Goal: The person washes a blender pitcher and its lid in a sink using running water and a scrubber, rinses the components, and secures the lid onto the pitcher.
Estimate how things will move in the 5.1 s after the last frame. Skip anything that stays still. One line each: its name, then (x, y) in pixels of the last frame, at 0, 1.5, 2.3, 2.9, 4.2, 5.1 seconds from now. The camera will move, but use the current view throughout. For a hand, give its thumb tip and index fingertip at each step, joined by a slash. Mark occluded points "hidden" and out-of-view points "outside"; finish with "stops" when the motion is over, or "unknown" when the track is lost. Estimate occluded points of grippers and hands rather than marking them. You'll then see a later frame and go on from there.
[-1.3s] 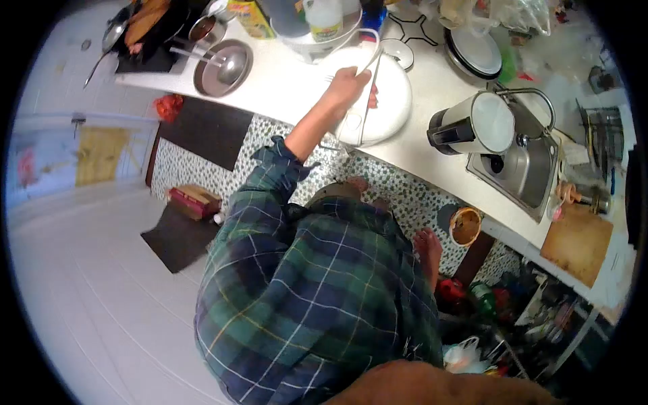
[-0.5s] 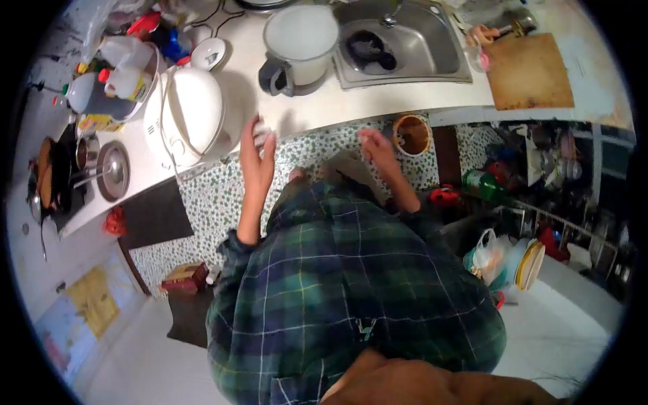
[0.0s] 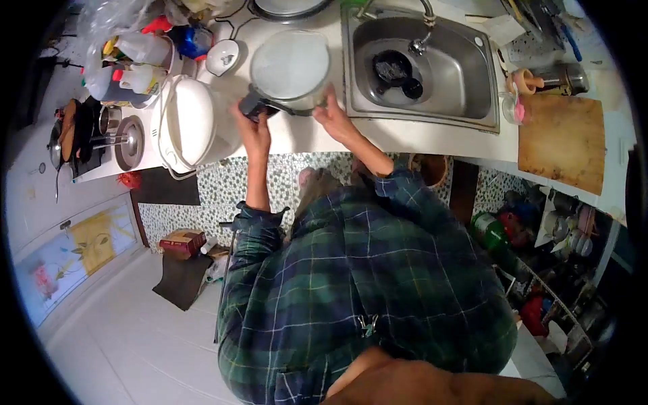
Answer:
clear blender pitcher with black handle: (289, 76) (243, 57) (243, 57) (243, 57) (248, 49) (301, 65)
steel wool scrubber: hidden hidden (420, 66) (403, 70) (394, 69) hidden
left hand: (264, 111)/(244, 98) (377, 74)/(368, 68) (378, 11)/(364, 18) (384, 74)/(377, 65) (222, 72)/(214, 69) (274, 82)/(265, 69)
right hand: (313, 113)/(333, 85) (394, 83)/(391, 75) (420, 68)/(418, 58) (415, 67)/(411, 62) (400, 86)/(396, 82) (422, 99)/(419, 93)

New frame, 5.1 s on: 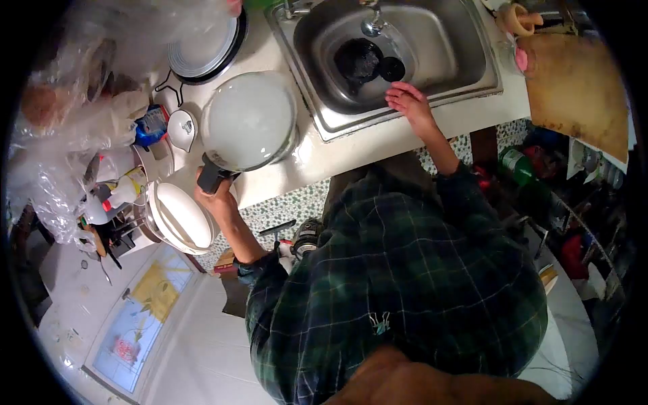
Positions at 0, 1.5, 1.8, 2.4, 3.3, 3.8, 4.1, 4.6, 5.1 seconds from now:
clear blender pitcher with black handle: (248, 127) (283, 145) (283, 152) (269, 152) (308, 186) (342, 148) (368, 126) (390, 111) (397, 109)
steel wool scrubber: hidden hidden hidden hidden hidden (440, 63) (435, 83) (419, 128) (457, 105)
small black lid cap: (391, 69) (391, 69) (391, 69) (383, 76) (346, 49) stops
left hand: (227, 179)/(213, 168) (249, 171)/(234, 148) (256, 146)/(244, 106) (230, 196)/(218, 176) (289, 257)/(275, 256) (321, 211)/(310, 206) (347, 177)/(343, 171) (375, 168)/(368, 161) (394, 135)/(388, 123)
right hand: (398, 93)/(393, 85) (415, 85)/(409, 79) (416, 82)/(409, 77) (385, 70)/(376, 60) (376, 56)/(366, 51) (446, 57)/(436, 43) (392, 140)/(376, 146) (424, 145)/(404, 138) (467, 96)/(446, 102)

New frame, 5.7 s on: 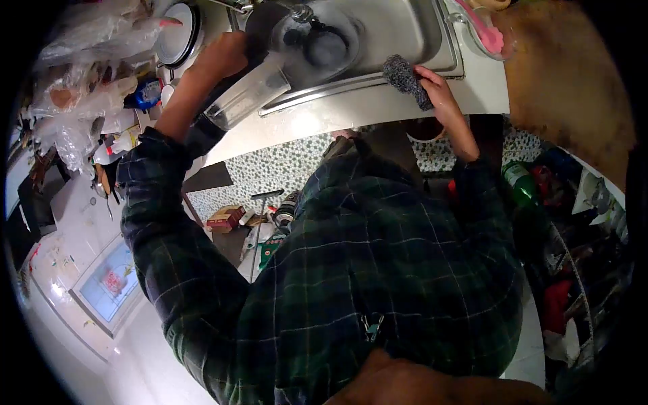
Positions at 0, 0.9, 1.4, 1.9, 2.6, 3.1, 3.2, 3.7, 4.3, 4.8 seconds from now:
clear blender pitcher with black handle: (248, 86) (169, 166) (138, 166) (153, 135) (179, 121) (175, 127) (177, 126) (180, 126) (176, 129) (168, 134)
steel wool scrubber: (405, 79) hidden hidden (204, 98) (171, 101) (196, 93) (183, 96) (172, 100) (159, 105) (145, 128)
left hand: (236, 52)/(236, 45) (148, 181)/(149, 186) (113, 182)/(114, 185) (156, 148)/(152, 149) (196, 149)/(188, 147) (191, 151)/(186, 151) (192, 152)/(187, 152) (197, 154)/(187, 151) (192, 152)/(186, 151) (190, 154)/(183, 155)
right hand: (418, 80)/(411, 69) (146, 145)/(128, 130) (154, 124)/(149, 124) (212, 105)/(200, 85) (160, 91)/(159, 95) (182, 89)/(184, 95) (169, 93)/(169, 101) (146, 120)/(148, 127) (151, 99)/(155, 107) (149, 133)/(148, 130)

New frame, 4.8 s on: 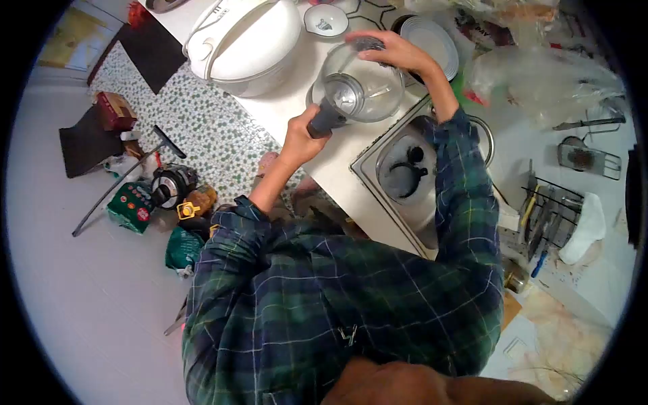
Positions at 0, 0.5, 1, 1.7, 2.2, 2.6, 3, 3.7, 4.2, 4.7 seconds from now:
clear blender pitcher with black handle: (356, 89) (347, 87) (343, 94) (358, 94) (355, 87) (356, 83) (355, 85) (355, 95) (364, 94) (361, 153)
steel wool scrubber: (367, 45) (362, 48) (290, 55) (374, 130) (376, 117) (386, 33) (400, 69) (354, 146) (400, 195) (442, 219)
left hand: (329, 130)/(325, 117) (329, 126)/(323, 113) (327, 131)/(321, 117) (327, 127)/(324, 114) (326, 127)/(324, 108) (321, 123)/(315, 114) (320, 122)/(315, 114) (333, 137)/(330, 117) (341, 122)/(334, 107) (334, 175)/(323, 163)
right hand: (364, 56)/(351, 41) (373, 66)/(356, 51) (302, 93)/(312, 92) (410, 100)/(401, 80) (385, 99)/(373, 93) (373, 34)/(345, 41) (369, 62)/(347, 63) (383, 128)/(388, 109) (375, 145)/(382, 138) (395, 183)/(397, 177)

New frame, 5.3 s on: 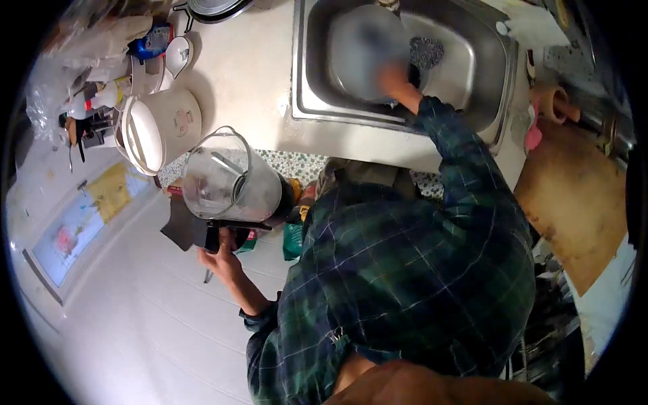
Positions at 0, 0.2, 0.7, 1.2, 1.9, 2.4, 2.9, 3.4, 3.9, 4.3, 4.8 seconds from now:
clear blender pitcher with black handle: (233, 184) (242, 183) (280, 169) (337, 142) (333, 136) (325, 141) (327, 147) (327, 151) (323, 150) (326, 147) (328, 144)
black blender lid: (403, 77) (403, 77) (442, 49) (436, 63) stops
chrome faucet spray head: (393, 32) (393, 32) (393, 32) (393, 32) (393, 32) (373, 38) (364, 72) (360, 59) (355, 68) (343, 59) (367, 69)
left hand: (223, 226)/(215, 227) (236, 227)/(226, 226) (276, 215)/(262, 209) (332, 152)/(311, 142) (328, 137)/(307, 131) (326, 136)/(309, 131) (329, 141)/(314, 137) (326, 139)/(314, 135) (325, 137)/(312, 136) (327, 132)/(314, 130) (331, 123)/(320, 123)
right hand: (376, 71)/(372, 61) (351, 70)/(349, 58) (416, 62)/(413, 59) (369, 83)/(348, 83) (335, 23)/(338, 6) (382, 48)/(393, 25) (394, 71)/(378, 48) (373, 60)/(378, 39) (376, 67)/(375, 48) (366, 59)/(367, 39) (389, 70)/(382, 48)

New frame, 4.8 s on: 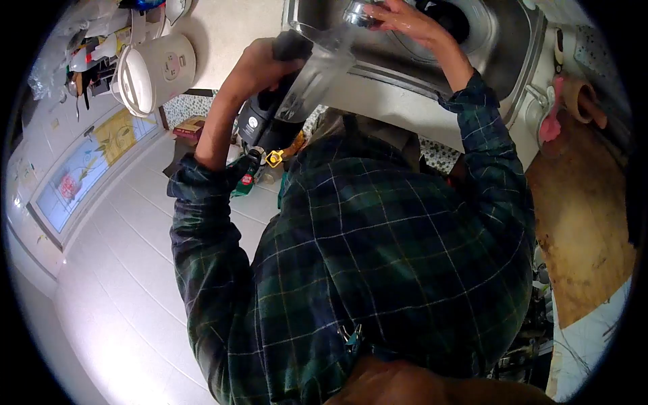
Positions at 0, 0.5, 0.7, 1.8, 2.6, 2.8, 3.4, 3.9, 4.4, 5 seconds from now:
clear blender pitcher with black handle: (297, 86) (299, 81) (300, 81) (305, 79) (293, 87) (295, 82) (262, 90) (242, 70) (196, 64) (212, 0)
chrome faucet spray head: (358, 13) (348, 10) (348, 8) (341, 15) (362, 10) outside outside stops
left hand: (300, 64)/(291, 64) (305, 58)/(292, 61) (305, 58)/(292, 61) (311, 57)/(297, 61) (300, 62)/(286, 66) (307, 59)/(291, 60) (265, 88)/(252, 79) (304, 76)/(309, 58) (171, 74)/(170, 62) (190, 33)/(183, 21)
right hand: (376, 12)/outside (360, 1)/outside (360, 5)/outside (350, 9)/outside (359, 7)/outside (379, 5)/outside outside outside (448, 71)/(452, 56) (446, 86)/(451, 74)

